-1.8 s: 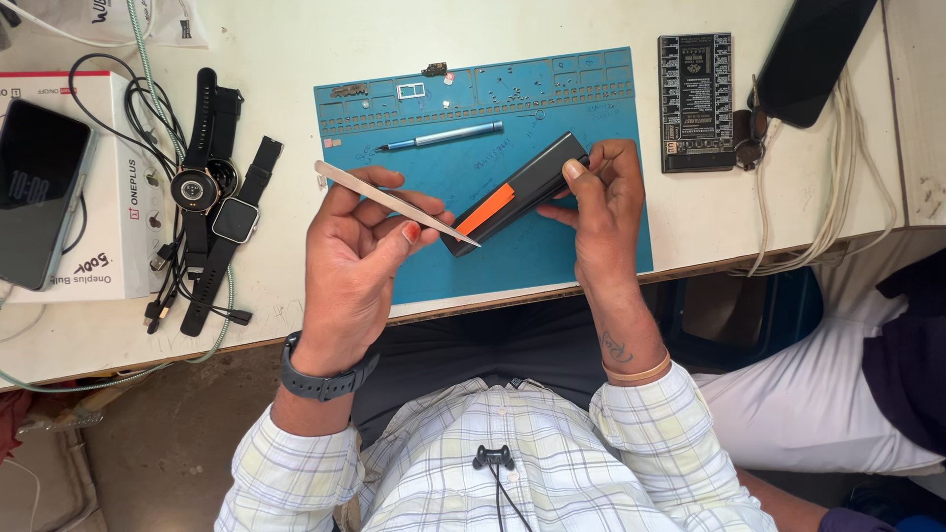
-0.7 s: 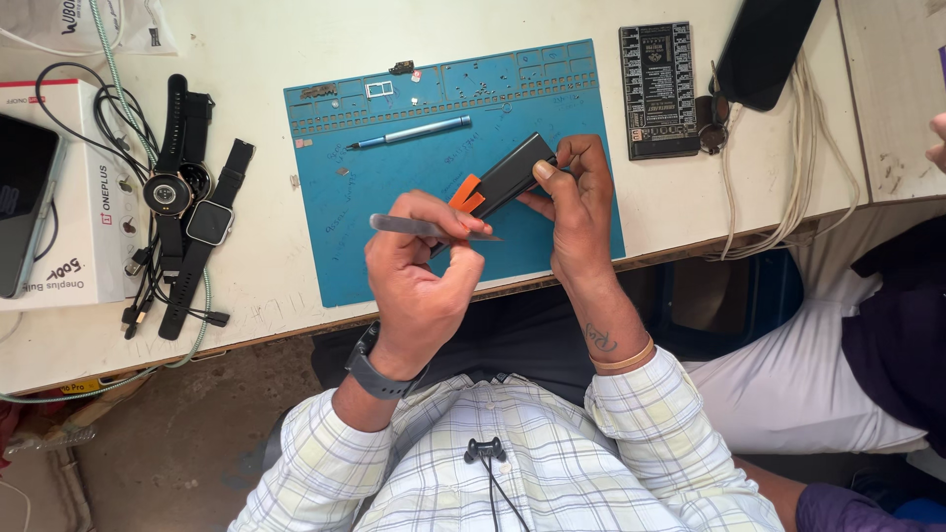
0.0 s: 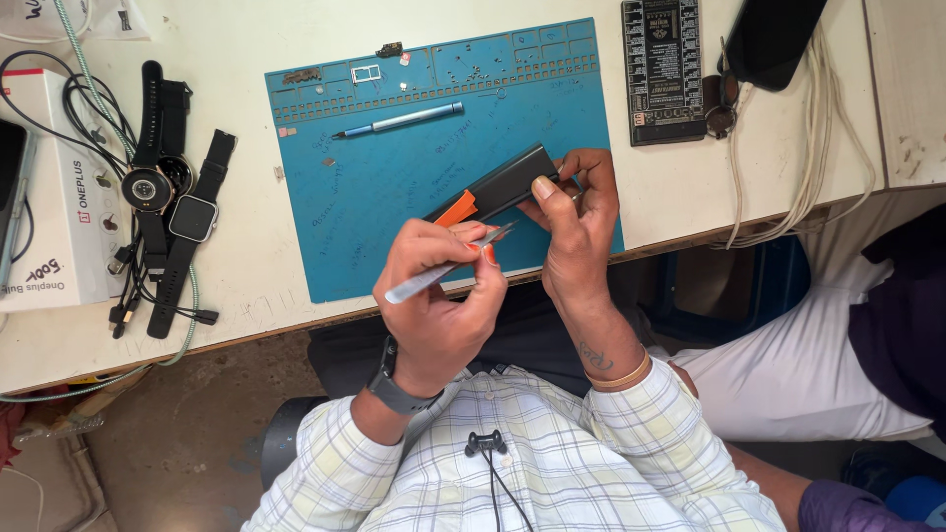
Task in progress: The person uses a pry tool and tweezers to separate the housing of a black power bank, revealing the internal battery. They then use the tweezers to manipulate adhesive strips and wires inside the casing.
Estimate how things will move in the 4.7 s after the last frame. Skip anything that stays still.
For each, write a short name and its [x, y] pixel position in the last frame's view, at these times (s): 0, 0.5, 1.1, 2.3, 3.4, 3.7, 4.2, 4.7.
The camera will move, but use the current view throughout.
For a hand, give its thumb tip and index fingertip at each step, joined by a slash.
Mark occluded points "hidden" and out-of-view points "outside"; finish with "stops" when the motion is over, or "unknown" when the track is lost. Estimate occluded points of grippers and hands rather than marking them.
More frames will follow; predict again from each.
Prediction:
silver metal tweezers: [451, 263] [466, 260] [529, 273] [438, 227] [525, 277] [490, 264] [457, 267] [508, 282]
black power bank with orange strap: [485, 198] [479, 201] [470, 199] [475, 197] [467, 198] stops
left hand: [490, 250]/[467, 245] [502, 232]/[480, 232] [544, 250]/[533, 264] [486, 209]/[467, 216] [525, 250]/[522, 270] [509, 235]/[496, 253] [484, 238]/[472, 246] [509, 247]/[511, 270]
right hand: [543, 184]/[560, 174] [538, 186]/[559, 176] [533, 189]/[555, 190] [524, 193]/[546, 187] [528, 187]/[549, 180] [526, 184]/[547, 181] [524, 188]/[544, 182] [523, 190]/[542, 190]

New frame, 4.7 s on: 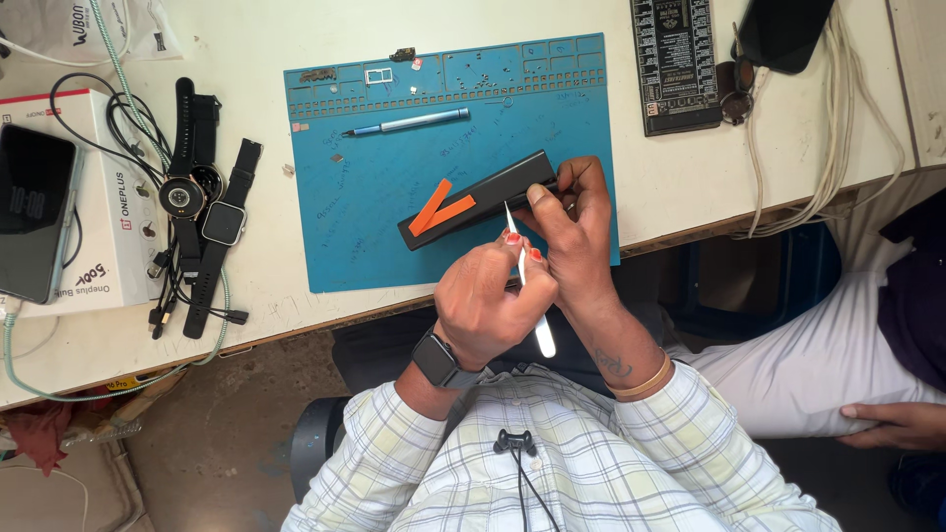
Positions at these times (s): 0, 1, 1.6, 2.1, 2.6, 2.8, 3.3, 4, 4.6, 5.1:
silver metal tweezers: [526, 278] [442, 213] [453, 265] [483, 272] [528, 272] [494, 261] [443, 201] [456, 154] [513, 281] [479, 295]
left hand: [526, 243]/[529, 265] [492, 199]/[467, 206] [492, 231]/[471, 243] [518, 228]/[501, 245] [530, 238]/[526, 257] [518, 231]/[505, 237] [490, 192]/[466, 204] [506, 175]/[479, 171] [518, 236]/[514, 259] [489, 252]/[487, 265]

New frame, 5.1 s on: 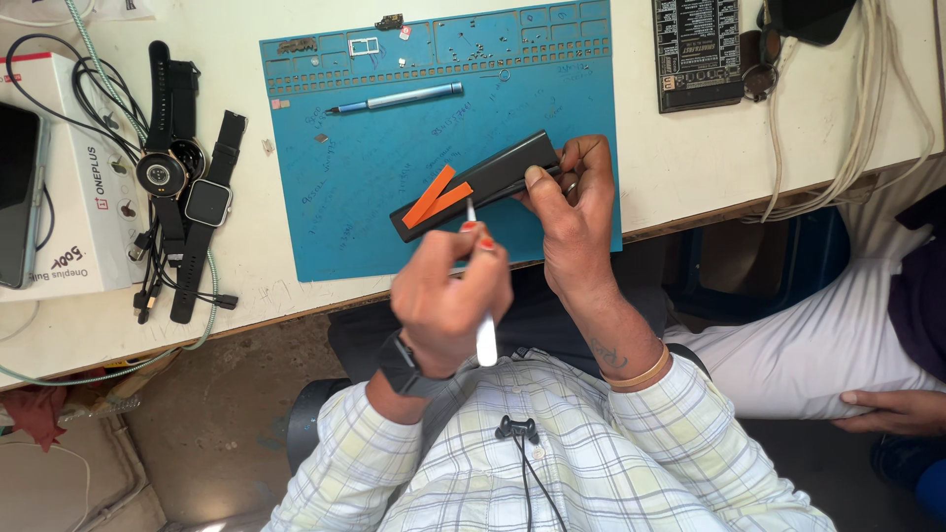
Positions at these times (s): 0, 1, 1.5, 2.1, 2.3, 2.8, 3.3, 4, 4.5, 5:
silver metal tweezers: [479, 281] [521, 266] [460, 226] [435, 154] [399, 203] [448, 270] [471, 276] [389, 211] [419, 191] [388, 147]
black power bank with orange strap: [475, 186] [479, 180] [488, 171] [493, 170] [488, 172] [490, 173] [488, 175] [493, 178] [484, 158] [462, 146]
left hand: [489, 236]/[487, 249] [521, 219]/[520, 254] [503, 191]/[478, 208] [491, 169]/[468, 172] [462, 181]/[440, 196] [486, 214]/[472, 235] [493, 221]/[473, 246] [453, 195]/[439, 204] [453, 222]/[398, 212] [412, 190]/[372, 152]
right hand: [536, 169]/[560, 163] [543, 166]/[563, 160] [546, 159]/[564, 158] [543, 167]/[562, 160] [545, 168]/[564, 161] [549, 162]/[568, 159] [550, 165]/[569, 164] [555, 171]/[572, 158] [547, 133]/[563, 131] [534, 149]/[553, 153]

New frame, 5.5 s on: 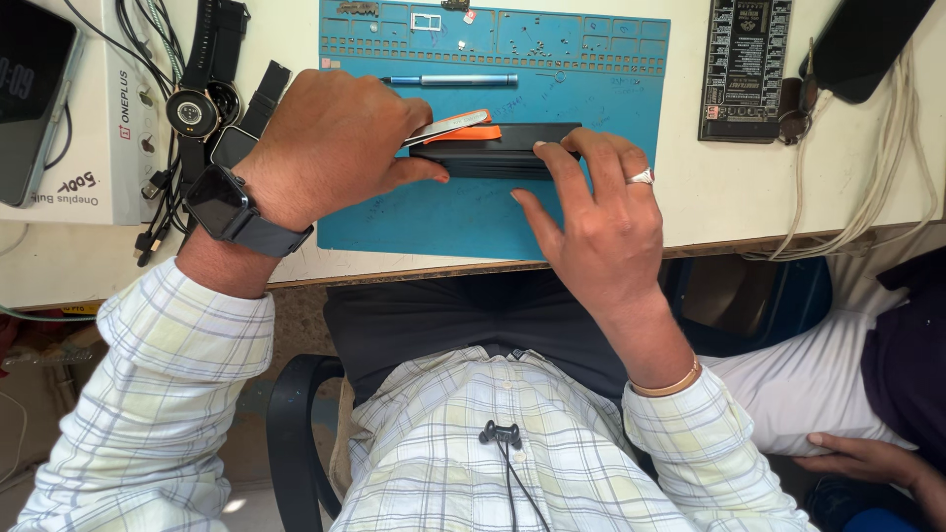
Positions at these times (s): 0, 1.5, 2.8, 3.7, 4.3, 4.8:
silver metal tweezers: [426, 134] [360, 205] [471, 251] [426, 102] [450, 243] [436, 132]
black power bank with orange strap: [497, 151] [500, 170] [487, 165] [494, 169] [485, 169] [494, 173]
left hand: [439, 184]/[405, 130] [391, 219]/[376, 192] [489, 224]/[477, 229] [456, 139]/[432, 123] [481, 223]/[463, 223] [473, 162]/[453, 149]
right hand: [522, 195]/[543, 149] [509, 198]/[547, 184] [496, 191]/[538, 176] [499, 188]/[541, 176] [499, 192]/[537, 180] [496, 191]/[536, 182]

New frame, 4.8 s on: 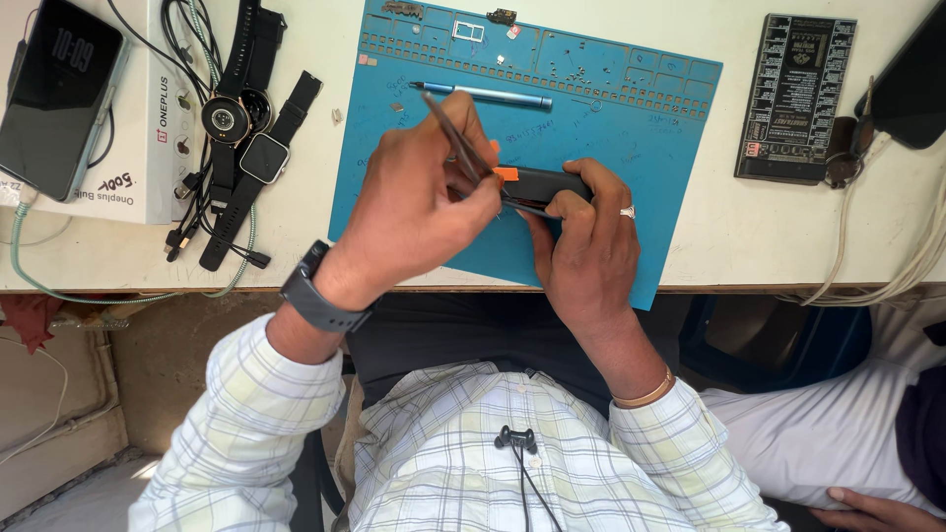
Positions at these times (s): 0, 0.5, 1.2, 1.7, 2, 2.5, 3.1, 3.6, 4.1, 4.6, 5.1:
silver metal tweezers: [461, 148] [469, 186] [446, 277] [453, 267] [472, 197] [488, 267] [395, 159] [437, 260] [464, 255] [413, 158] [379, 183]
black power bank with orange strap: [517, 188] [512, 190] [507, 187] [513, 185] [514, 187] [516, 178] [519, 183] [526, 179] stops
left hand: [496, 180]/[476, 165] [501, 201]/[482, 184] [480, 242]/[455, 253] [485, 230]/[464, 239] [489, 202]/[468, 191] [499, 239]/[479, 254] [452, 163]/[429, 156] [469, 216]/[453, 226] [482, 213]/[459, 230] [455, 166]/[435, 169] [429, 169]/[410, 174]

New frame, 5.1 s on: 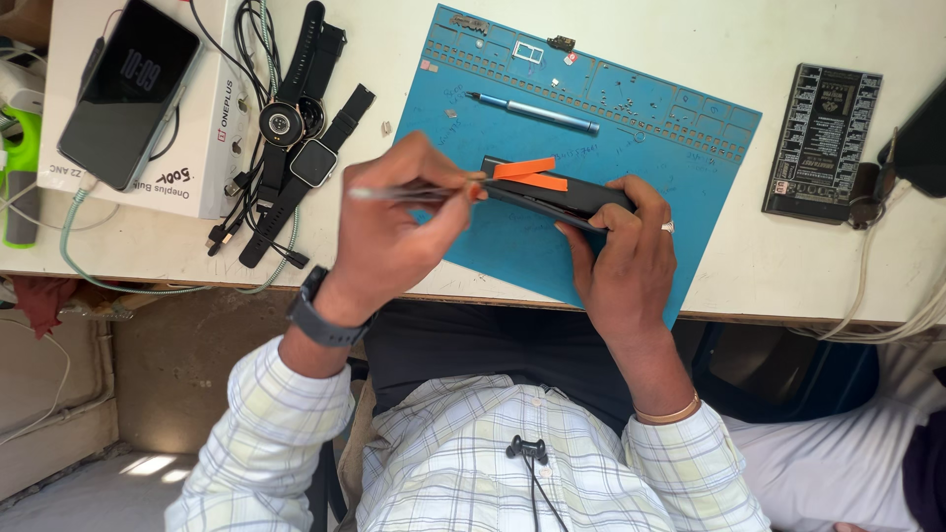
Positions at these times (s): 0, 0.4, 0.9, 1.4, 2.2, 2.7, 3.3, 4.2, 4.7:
silver metal tweezers: [418, 194] [451, 259] [482, 251] [479, 258] [427, 151] [446, 245] [465, 261] [498, 125] [481, 122]
left hand: [468, 183]/[449, 187] [484, 224]/[467, 229] [493, 228]/[484, 231] [493, 225]/[482, 233] [472, 161]/[459, 161] [490, 214]/[475, 221] [493, 225]/[482, 237] [505, 157]/[492, 171] [496, 166]/[492, 167]
right hand: [559, 222]/[601, 216] [571, 223]/[613, 216] [571, 220]/[611, 212] [571, 219]/[609, 212] [565, 218]/[603, 210] [563, 224]/[601, 219] [561, 225]/[600, 220] [563, 224]/[598, 219] [528, 241]/[553, 208]

